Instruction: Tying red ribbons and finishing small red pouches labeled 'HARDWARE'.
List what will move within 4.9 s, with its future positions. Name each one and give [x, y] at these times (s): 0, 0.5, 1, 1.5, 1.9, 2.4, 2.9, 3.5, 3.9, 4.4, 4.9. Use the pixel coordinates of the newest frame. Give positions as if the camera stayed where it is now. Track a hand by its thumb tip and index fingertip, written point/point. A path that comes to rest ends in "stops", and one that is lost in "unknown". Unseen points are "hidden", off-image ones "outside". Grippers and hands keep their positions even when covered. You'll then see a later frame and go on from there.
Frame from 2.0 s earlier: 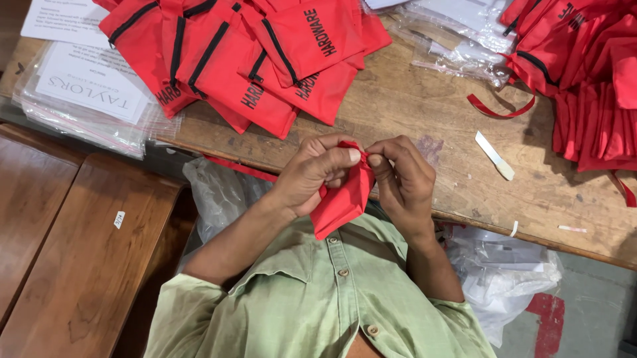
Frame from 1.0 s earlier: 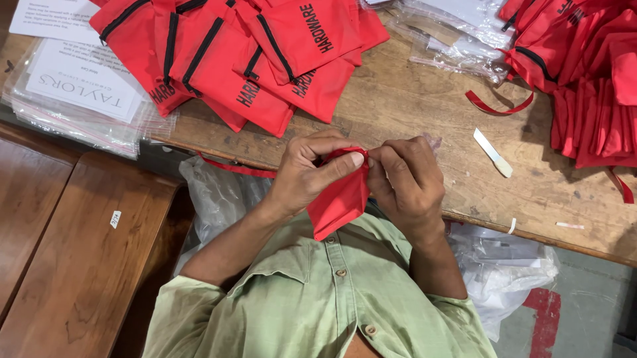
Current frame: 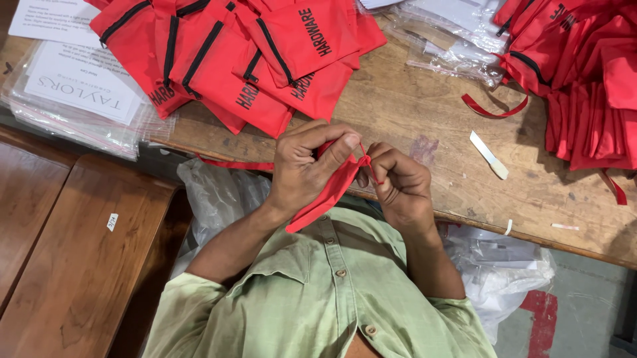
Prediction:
red HARDWARE pouch: [326, 195] [324, 207] [448, 30] [416, 53] [416, 53] [416, 53] [416, 53] [416, 53] [416, 53] [530, 75] outside
long red ribbon: [244, 165] [241, 166] [335, 131] [331, 163] [343, 171] [350, 171] [366, 181] [336, 155] [293, 126] [307, 136] [309, 136]
small blade with taped handle: [489, 155] [489, 155] [486, 154] [484, 153] [490, 160] [389, 166] [369, 183] [460, 154] [458, 151] stops
left hand: [354, 140]/[356, 135] [365, 168]/[367, 159] [332, 149]/[333, 134] [328, 172]/[328, 165] [339, 177]/[342, 175] [345, 177]/[355, 181] [353, 186]/[366, 149] [331, 160]/[323, 122] [293, 135]/[281, 107] [310, 145]/[301, 125] [310, 145]/[303, 126]
right hand: [376, 180]/[378, 183] [357, 198]/[377, 175] [496, 44]/[492, 24] [485, 170]/[491, 157] [504, 172]/[504, 169] [400, 176]/[395, 168] [386, 184]/[378, 184] [470, 169]/[472, 165] [441, 113]/[439, 71] unknown

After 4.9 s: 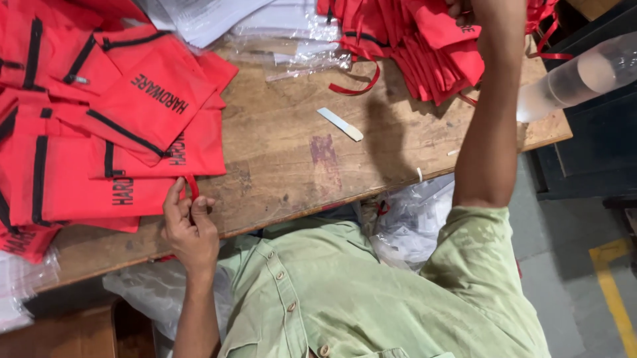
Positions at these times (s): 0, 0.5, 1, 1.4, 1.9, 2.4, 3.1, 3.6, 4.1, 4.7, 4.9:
red HARDWARE pouch: hidden hidden hidden [150, 92] [235, 153] [235, 153] [247, 165] [237, 160] [233, 147] [245, 123] [243, 121]
long red ribbon: [193, 188] [193, 188] [192, 187] [195, 193] [267, 206] [302, 195] [293, 241] [291, 230] [276, 191] [266, 200] [266, 193]
left hand: [199, 196]/[181, 181] [199, 196]/[178, 180] [199, 197]/[179, 183] [201, 200]/[184, 188] [263, 219]/[266, 223] [294, 193]/[290, 185] [278, 209]/[276, 196] [286, 198]/[276, 184] [271, 173]/[270, 162] [251, 165]/[259, 152] [265, 163]/[257, 148]
right hand: outside [371, 307]/[372, 294] [127, 156]/[117, 131] [164, 117]/[156, 116] [297, 155]/[286, 146] [329, 175]/[321, 177] [306, 201]/[303, 209] [307, 189]/[303, 195] [286, 137]/[285, 142] [290, 132]/[285, 140] [289, 126]/[283, 133]

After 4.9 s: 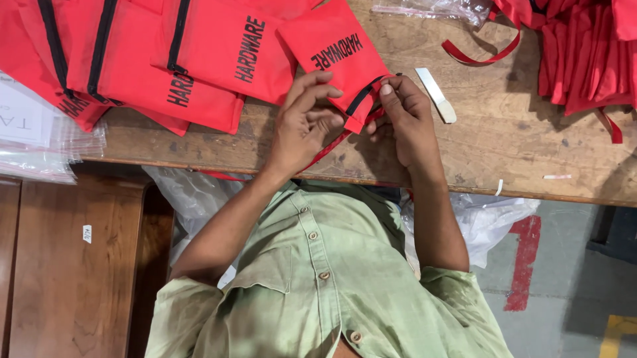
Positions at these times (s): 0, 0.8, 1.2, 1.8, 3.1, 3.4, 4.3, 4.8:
long red ribbon: [328, 149] [322, 153] [323, 153] [323, 154] [328, 172] stops
left hand: [341, 116]/[340, 97] [349, 127]/[352, 115] [348, 131]/[353, 115] [347, 128]/[352, 114] [346, 131]/[350, 114] [348, 133]/[350, 114] stops
right hand: [386, 85]/[374, 89] [387, 86]/[375, 91] [387, 87]/[376, 92] [387, 87]/[375, 94] [373, 130]/[369, 141] [374, 130]/[370, 143] [365, 132]/[363, 144] [367, 131]/[364, 143]

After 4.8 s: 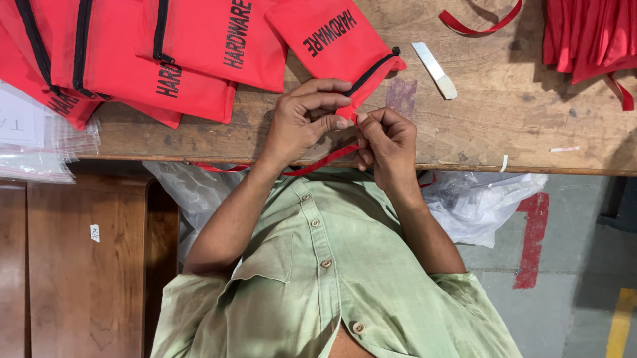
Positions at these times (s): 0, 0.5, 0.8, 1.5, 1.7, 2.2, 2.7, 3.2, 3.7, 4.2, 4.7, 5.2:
long red ribbon: [324, 161] [325, 162] [326, 163] [327, 165] [327, 165] [329, 164] [334, 147] [332, 143] stops
left hand: [347, 122]/[348, 100] [345, 124]/[347, 104] [345, 127]/[349, 105] [344, 125]/[350, 105] [344, 124]/[351, 105] [346, 121]/[353, 106] [343, 111]/[349, 106] [341, 110]/[349, 105] [342, 110]/[349, 104] [342, 112]/[348, 104] stops
right hand: [365, 115]/[362, 128] [361, 118]/[361, 132] [363, 120]/[363, 133] [364, 121]/[360, 129] [363, 122]/[359, 129] [368, 122]/[363, 129] [369, 124]/[369, 117] [361, 124]/[364, 116] [359, 123]/[360, 116] [360, 125]/[361, 115] [360, 126]/[359, 115] [354, 125]/[360, 99]

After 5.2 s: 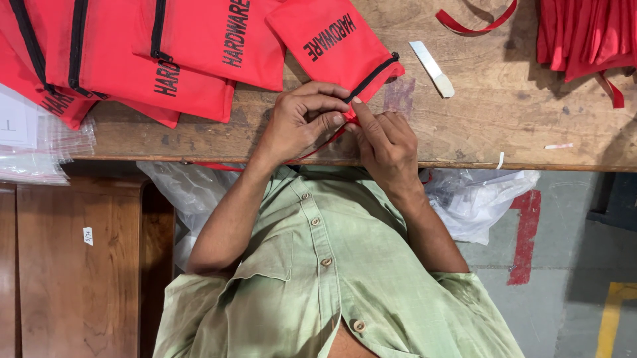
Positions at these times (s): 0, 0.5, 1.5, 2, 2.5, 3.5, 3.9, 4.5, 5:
red HARDWARE pouch: [334, 48] [335, 48] [336, 51] [338, 51] [336, 53] [338, 53] [335, 53] [327, 66] [326, 66]
long red ribbon: [330, 140] [330, 143] [331, 142] [333, 148] [332, 148] [336, 148] [319, 174] [324, 152] [309, 159]
left hand: [341, 116]/[346, 106] [342, 114]/[345, 103] [342, 116]/[346, 107] [341, 114]/[346, 107] [343, 116]/[346, 111] [337, 114]/[337, 108] [319, 130]/[315, 129] [312, 124]/[313, 129] [295, 135]/[297, 136]
right hand: [351, 125]/[357, 99] [352, 129]/[358, 105] [357, 130]/[357, 120] [359, 129]/[357, 121] [358, 127]/[359, 119] [354, 124]/[357, 115] [334, 148]/[338, 112] [334, 158]/[337, 126] [321, 141]/[309, 111]

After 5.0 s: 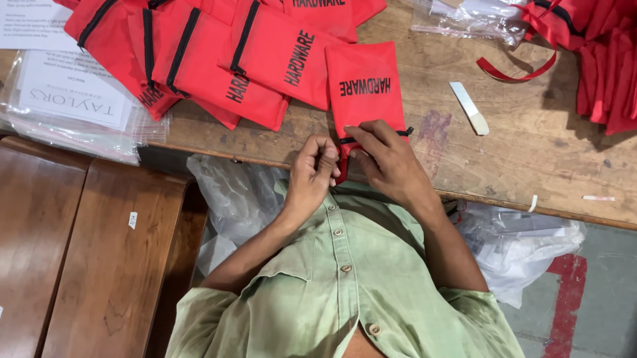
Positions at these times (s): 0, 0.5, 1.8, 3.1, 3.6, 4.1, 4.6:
red HARDWARE pouch: [366, 94] [360, 94] [340, 152] [368, 174] [376, 180] [369, 175] [374, 173]
long red ribbon: [342, 169] [339, 155] [367, 171] [302, 200] [308, 196] [304, 188] [310, 192]
left hand: [333, 148]/[334, 151] [346, 170]/[331, 139] [347, 180]/[366, 171] [310, 214]/[316, 204] [321, 208]/[327, 201] [318, 199]/[324, 193] [324, 202]/[327, 195]
right hand: [354, 155]/[348, 127] [347, 144]/[345, 139] [357, 195]/[362, 182] [386, 186]/[374, 171] [381, 185]/[380, 167] [381, 182]/[379, 164] [387, 178]/[385, 168]

